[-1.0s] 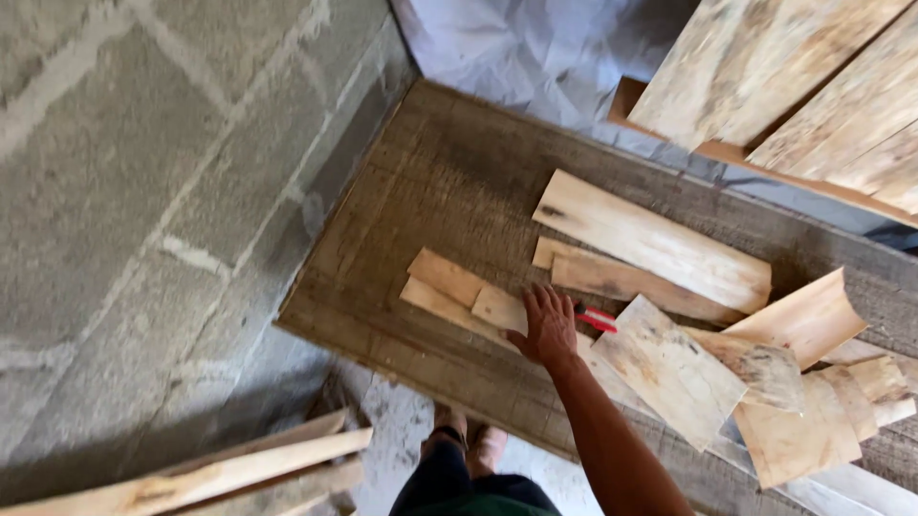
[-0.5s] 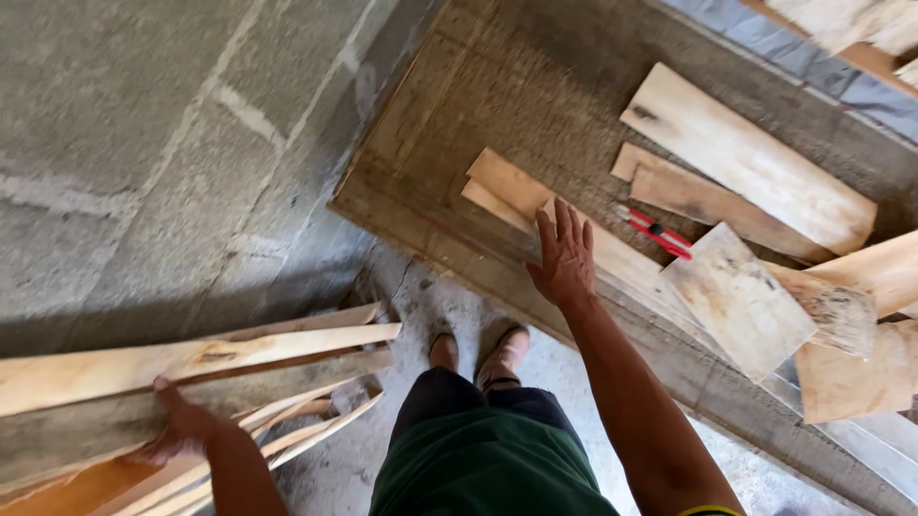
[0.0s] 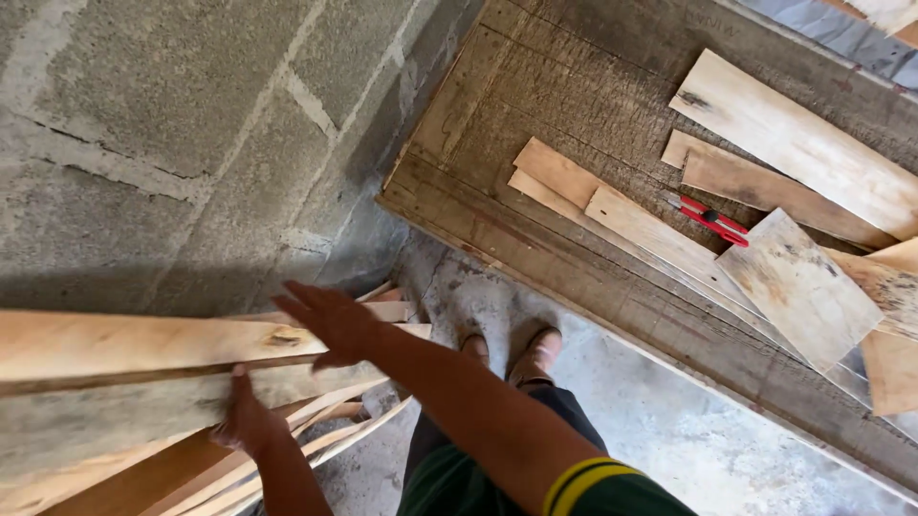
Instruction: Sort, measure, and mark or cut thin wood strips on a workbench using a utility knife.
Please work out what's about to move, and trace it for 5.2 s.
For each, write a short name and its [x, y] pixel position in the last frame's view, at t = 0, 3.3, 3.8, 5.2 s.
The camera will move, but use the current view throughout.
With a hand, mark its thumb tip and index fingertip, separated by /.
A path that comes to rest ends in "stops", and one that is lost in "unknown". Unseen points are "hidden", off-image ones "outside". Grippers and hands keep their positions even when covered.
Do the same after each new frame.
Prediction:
bundle of long wood strips: [186, 376] outside outside outside

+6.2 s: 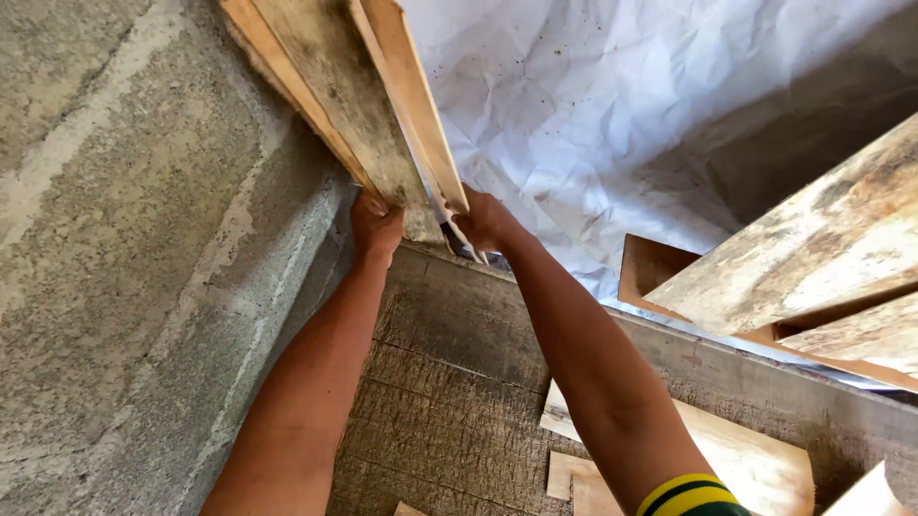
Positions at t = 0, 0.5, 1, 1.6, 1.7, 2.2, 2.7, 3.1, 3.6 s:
bundle of long wood strips: [366, 115] [347, 124] [336, 128] [349, 108] [380, 101] [537, 93] [542, 115] [552, 111] [551, 124]
left hand: [394, 209]/[384, 209] [378, 213]/[369, 196] [381, 206]/[350, 181] [370, 169]/[367, 151] [385, 153]/[373, 128] [487, 110]/[477, 105] [465, 106]/[453, 86] [457, 198]/[434, 170] [430, 415]/[399, 383]
right hand: [453, 219]/[449, 193] [448, 217]/[441, 191] [421, 239]/[422, 174] [389, 173]/[388, 129] [414, 155]/[408, 133] [548, 118]/[552, 102] [592, 110]/[602, 98] [587, 117]/[618, 84] [609, 61]/[629, 36]

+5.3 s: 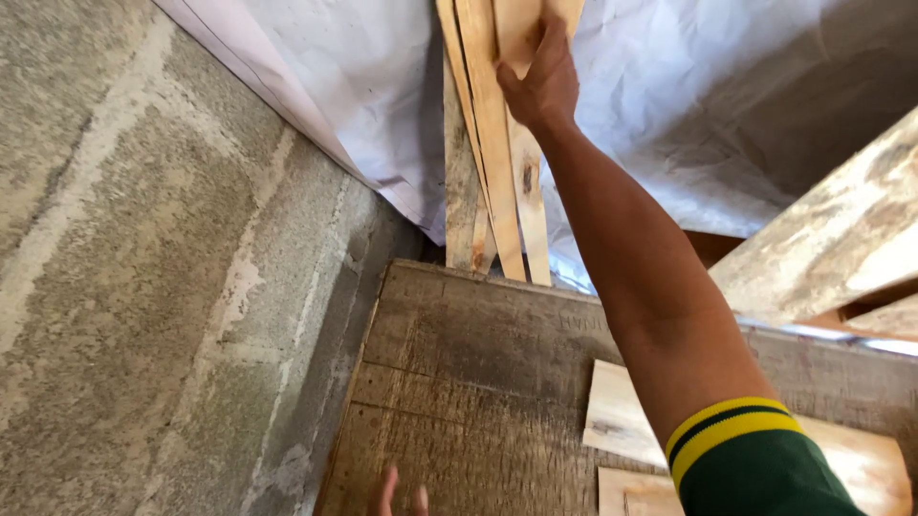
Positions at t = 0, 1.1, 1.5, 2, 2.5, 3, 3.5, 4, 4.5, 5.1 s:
bundle of long wood strips: [491, 136] [502, 143] [507, 192] stops
red utility knife: hidden hidden hidden outside outside outside outside outside outside [717, 446]
long thin wood strip: hidden hidden outside outside outside outside outside outside outside [793, 476]
left hand: [413, 470]/[385, 453] [403, 468]/[378, 451] [482, 451]/[467, 430] [579, 426]/[558, 392] outside outside outside outside [548, 501]/[475, 482] [480, 367]/[465, 359]
right hand: [502, 58]/[544, 13] [651, 83]/[678, 52] [587, 381]/[599, 356] outside outside outside outside outside outside [705, 441]/[717, 402]

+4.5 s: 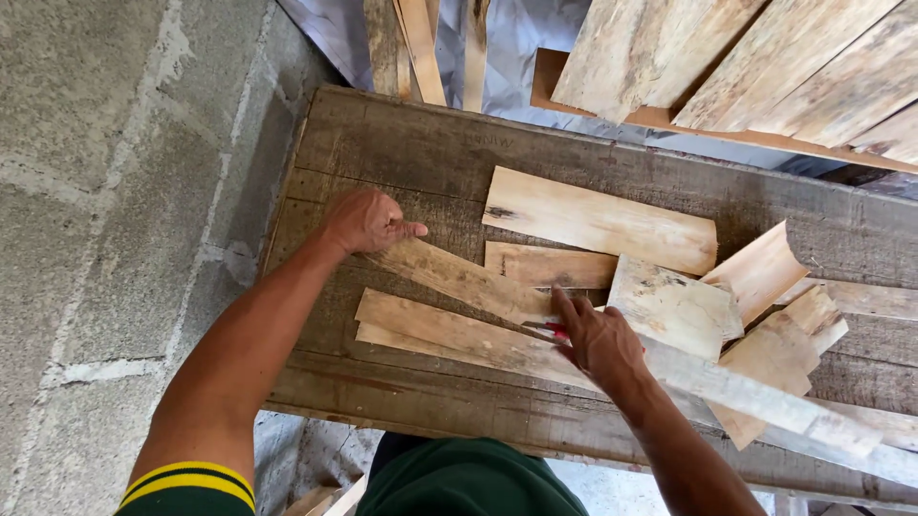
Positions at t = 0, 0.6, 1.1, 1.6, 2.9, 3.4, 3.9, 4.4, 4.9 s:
red utility knife: [561, 333] [551, 188] [541, 173] [526, 194] [610, 314] outside [847, 291] [714, 242] [678, 254]
long thin wood strip: [631, 348] [594, 191] [575, 163] [578, 185] [681, 264] [848, 287] outside [659, 210] [616, 229]
left hand: [422, 236]/[370, 234] [378, 157]/[369, 160] [374, 135]/[371, 136] [354, 162]/[358, 154] [362, 221]/[391, 232] [518, 291]/[533, 343] [695, 191]/[719, 168] [516, 155]/[518, 160] [508, 194]/[511, 198]
right hand: [551, 350]/[559, 287] [551, 200]/[557, 163] [546, 182]/[549, 149] [526, 194]/[533, 187] [634, 292]/[632, 280] outside outside [721, 229]/[723, 232] [679, 247]/[682, 245]

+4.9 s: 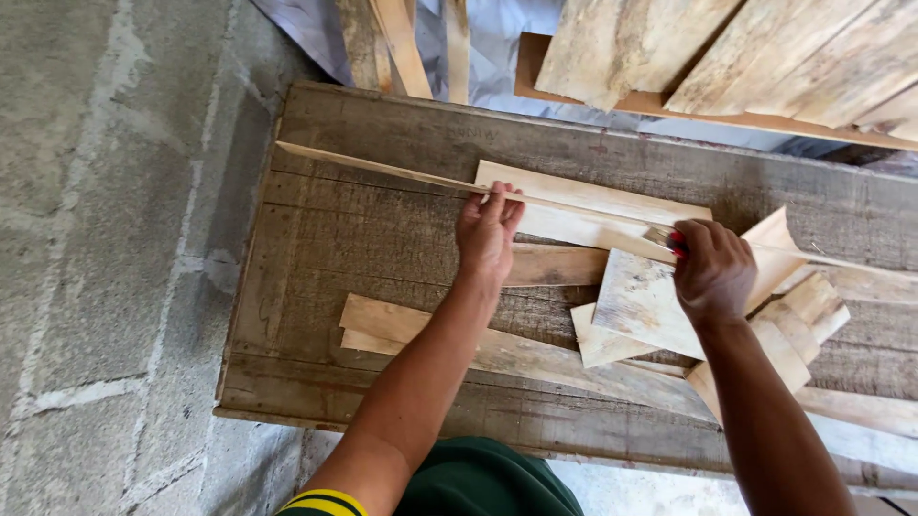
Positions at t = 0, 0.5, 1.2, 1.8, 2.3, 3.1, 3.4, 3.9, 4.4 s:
red utility knife: [674, 242] [618, 225] [577, 231] [654, 282] [722, 333] [635, 286] [627, 244] [609, 198] [606, 187]
long thin wood strip: [610, 218] [608, 213] [603, 214] [552, 244] [529, 254] [556, 244] [551, 210] [541, 180] [522, 165]
left hand: [497, 185]/[501, 188] [451, 188]/[461, 189] [441, 187]/[453, 201] [393, 181]/[407, 187] [354, 185]/[368, 189] [388, 192]/[403, 204] [401, 177]/[408, 177] [394, 160]/[397, 164] [393, 148]/[393, 163]
right hand: [675, 234]/[678, 232] [620, 220]/[629, 212] [585, 220]/[575, 190] [655, 276]/[664, 267] [724, 324]/[734, 323] [630, 294]/[628, 255] [624, 242]/[618, 212] [609, 199]/[605, 176] [601, 190]/[618, 187]

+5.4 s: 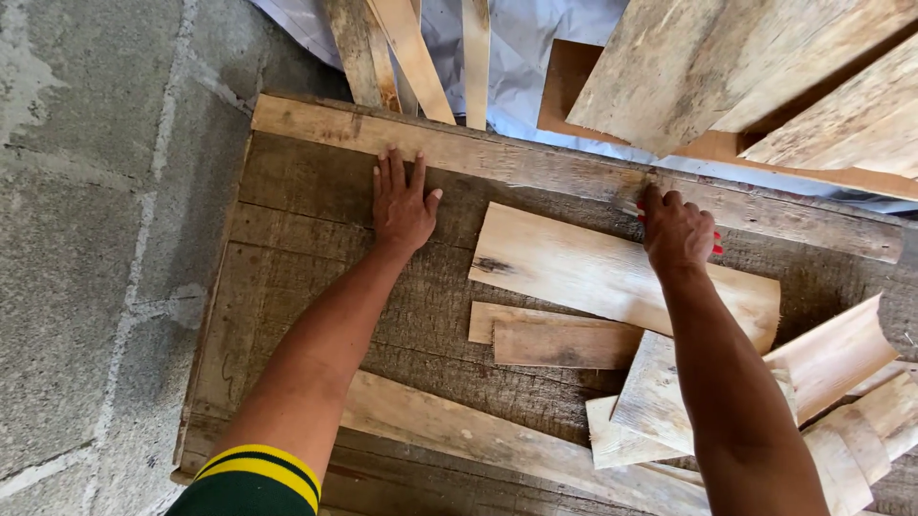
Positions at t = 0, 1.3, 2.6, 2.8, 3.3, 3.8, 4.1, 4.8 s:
red utility knife: [641, 214] [720, 457] [686, 499] [697, 493] [698, 501] [709, 489] [712, 491] [721, 467]
long thin wood strip: [574, 172] [589, 232] stops
long thin wood strip with grey end: [595, 477] [636, 474] [645, 463] [649, 469] [656, 479] [647, 461] [630, 449] [624, 438]
left hand: [437, 187]/[419, 150] [467, 451]/[487, 411] [507, 459]/[483, 418] [498, 496]/[483, 441] [501, 457]/[468, 443] [506, 440]/[482, 432] [512, 448]/[489, 426] [520, 460]/[484, 437]
right hand: [651, 212]/[650, 194] [637, 405]/[649, 367] [687, 506]/[697, 477] [700, 499]/[706, 498] [701, 504]/[708, 503] [714, 497]/[714, 493] [715, 495]/[721, 489] [700, 476]/[713, 481]

